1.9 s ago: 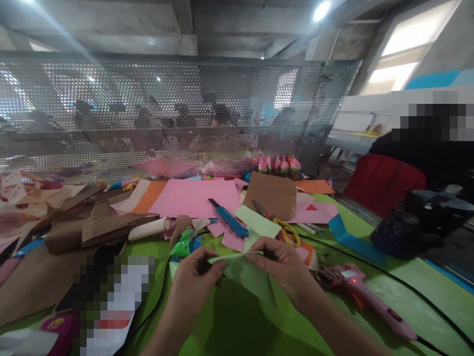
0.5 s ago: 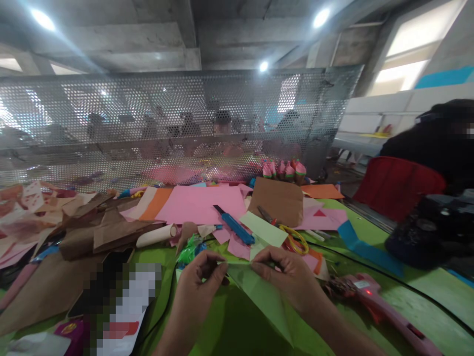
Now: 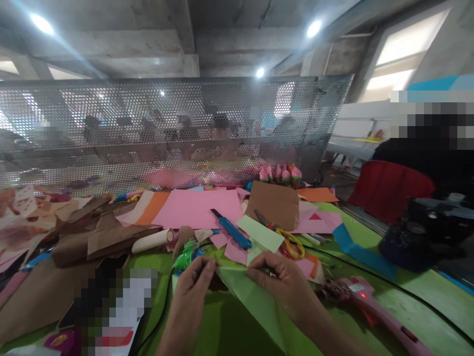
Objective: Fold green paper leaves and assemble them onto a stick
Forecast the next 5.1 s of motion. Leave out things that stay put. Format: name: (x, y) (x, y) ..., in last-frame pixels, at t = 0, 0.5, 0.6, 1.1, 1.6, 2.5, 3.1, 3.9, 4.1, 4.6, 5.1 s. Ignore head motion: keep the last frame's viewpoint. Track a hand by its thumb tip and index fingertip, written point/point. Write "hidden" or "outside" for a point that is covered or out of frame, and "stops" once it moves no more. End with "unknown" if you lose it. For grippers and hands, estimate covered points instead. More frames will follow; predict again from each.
light green folded paper leaf: (250, 294) (237, 283) (238, 283) (231, 276) (226, 271) (224, 270) (232, 281) (244, 280) (240, 271) (235, 265) (241, 278)
left hand: (216, 260)/(218, 270) (243, 280)/(243, 276) (239, 277)/(241, 275) (234, 270)/(234, 267) (222, 265)/(225, 267) (227, 268)/(227, 267) (237, 274)/(238, 271) (231, 288)/(229, 299) (229, 270)/(224, 275) (239, 277)/(238, 292) (238, 290)/(232, 306)
right hand: (247, 268)/(251, 276) (244, 271)/(246, 274) (243, 273)/(250, 277) (242, 268)/(245, 277) (233, 282)/(237, 291) (231, 297)/(233, 294) (243, 269)/(251, 282) (245, 269)/(251, 275) (250, 260)/(252, 266) (239, 278)/(238, 271) (263, 247)/(258, 242)

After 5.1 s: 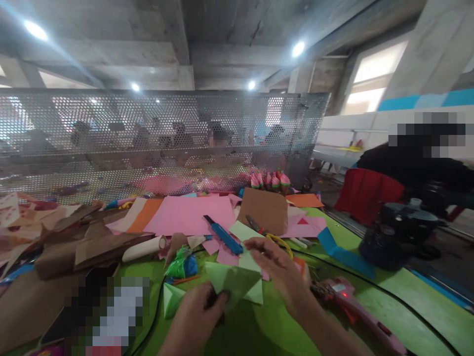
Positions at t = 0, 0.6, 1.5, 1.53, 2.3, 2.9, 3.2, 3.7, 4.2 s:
light green folded paper leaf: (232, 281) (234, 277) (245, 288) (245, 289) (220, 265) (229, 262) (229, 262) (235, 274) (243, 282)
left hand: (229, 292)/(223, 309) (231, 289)/(230, 312) (231, 290)/(231, 304) (231, 290)/(231, 304) (211, 269)/(205, 287) (218, 271)/(218, 289) (218, 270)/(218, 286) (222, 278)/(221, 288) (211, 263)/(222, 275)
right hand: (252, 249)/(247, 245) (232, 276)/(239, 282) (236, 270)/(237, 269) (236, 270)/(237, 270) (245, 254)/(244, 257) (232, 274)/(236, 278) (233, 272)/(235, 275) (233, 277)/(239, 276) (241, 271)/(241, 273)

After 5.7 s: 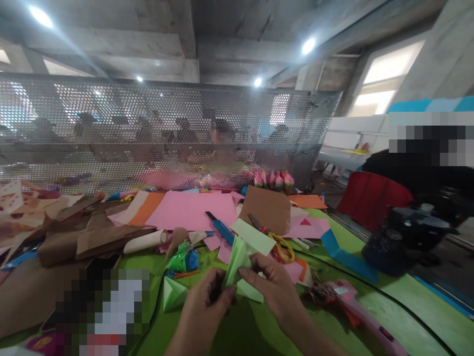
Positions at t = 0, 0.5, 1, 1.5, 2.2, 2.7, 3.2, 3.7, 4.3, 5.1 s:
left hand: (236, 284)/(232, 289) (235, 281)/(232, 291) (229, 280)/(222, 268) (226, 279)/(223, 281) (227, 271)/(225, 280) (228, 275)/(229, 284) (228, 283)/(231, 292) (231, 285)/(233, 298) (226, 278)/(223, 273) (220, 276)/(218, 280)
right hand: (241, 268)/(249, 279) (243, 268)/(248, 274) (247, 259)/(252, 261) (246, 261)/(252, 264) (246, 261)/(253, 265) (246, 260)/(257, 268) (240, 268)/(243, 252) (236, 274)/(241, 279) (254, 254)/(255, 259) (252, 262)/(253, 262)

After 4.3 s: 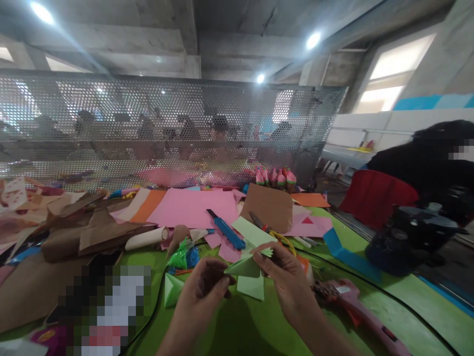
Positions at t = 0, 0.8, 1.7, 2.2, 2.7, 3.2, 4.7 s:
light green folded paper leaf: (247, 265) (245, 265) (243, 270) (242, 268) (241, 272) (228, 268) (244, 269)
left hand: (227, 276)/(224, 271) (220, 274)/(219, 278) (228, 275)/(230, 277) (223, 271)/(226, 278) (232, 282)/(238, 291) (223, 267)/(223, 264) (226, 274)/(222, 292)
right hand: (255, 253)/(256, 257) (253, 260)/(254, 260) (248, 262)/(251, 265) (250, 258)/(252, 260) (237, 269)/(239, 273) (239, 266)/(232, 263) (255, 252)/(255, 256)

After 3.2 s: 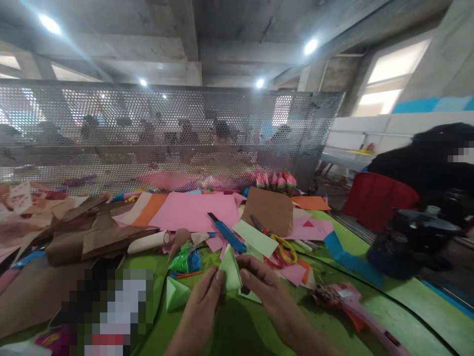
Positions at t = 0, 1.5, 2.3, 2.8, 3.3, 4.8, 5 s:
light green folded paper leaf: (230, 271) (245, 272) (234, 261) (233, 262) (221, 273) (211, 260) (209, 260)
scissors with red and yellow handles: (276, 240) (276, 240) (276, 240) (276, 240) (276, 240) (290, 223) (284, 251)
left hand: (225, 270)/(224, 268) (227, 277)/(224, 296) (221, 269)/(227, 282) (220, 265)/(225, 281) (216, 267)/(219, 261) (202, 257)/(205, 251) (202, 256)/(205, 251)
right hand: (240, 269)/(234, 266) (255, 255)/(256, 259) (230, 282)/(245, 292) (228, 279)/(239, 294) (227, 288)/(237, 299) (289, 230)/(283, 216) (282, 258)/(269, 241)

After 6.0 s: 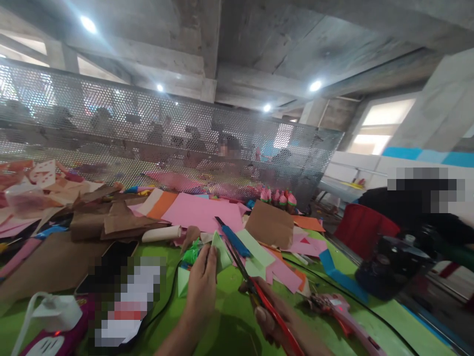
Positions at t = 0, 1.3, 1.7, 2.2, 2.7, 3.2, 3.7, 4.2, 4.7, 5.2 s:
light green folded paper leaf: (220, 252) (221, 255) (227, 258) (226, 259) (231, 262) (231, 264) (233, 266) (238, 264) (248, 269) (252, 263)
scissors with red and yellow handles: (252, 284) (247, 280) (248, 278) (247, 275) (250, 274) (273, 258) (274, 238) (283, 235) stops
left hand: (219, 245)/(220, 249) (220, 245)/(220, 247) (227, 252)/(229, 250) (226, 253)/(223, 248) (230, 258)/(228, 254) (228, 255)/(224, 254) (223, 254)/(229, 254) (233, 263)/(234, 260) (244, 274)/(246, 279) (239, 267)/(238, 281)
right hand: (254, 305)/(241, 290) (244, 305)/(241, 299) (248, 305)/(239, 280) (246, 298)/(243, 295) (247, 294)/(241, 289) (262, 260)/(260, 258) (267, 239)/(261, 233) (247, 271)/(245, 264) (247, 268)/(249, 262) (262, 255)/(261, 257)

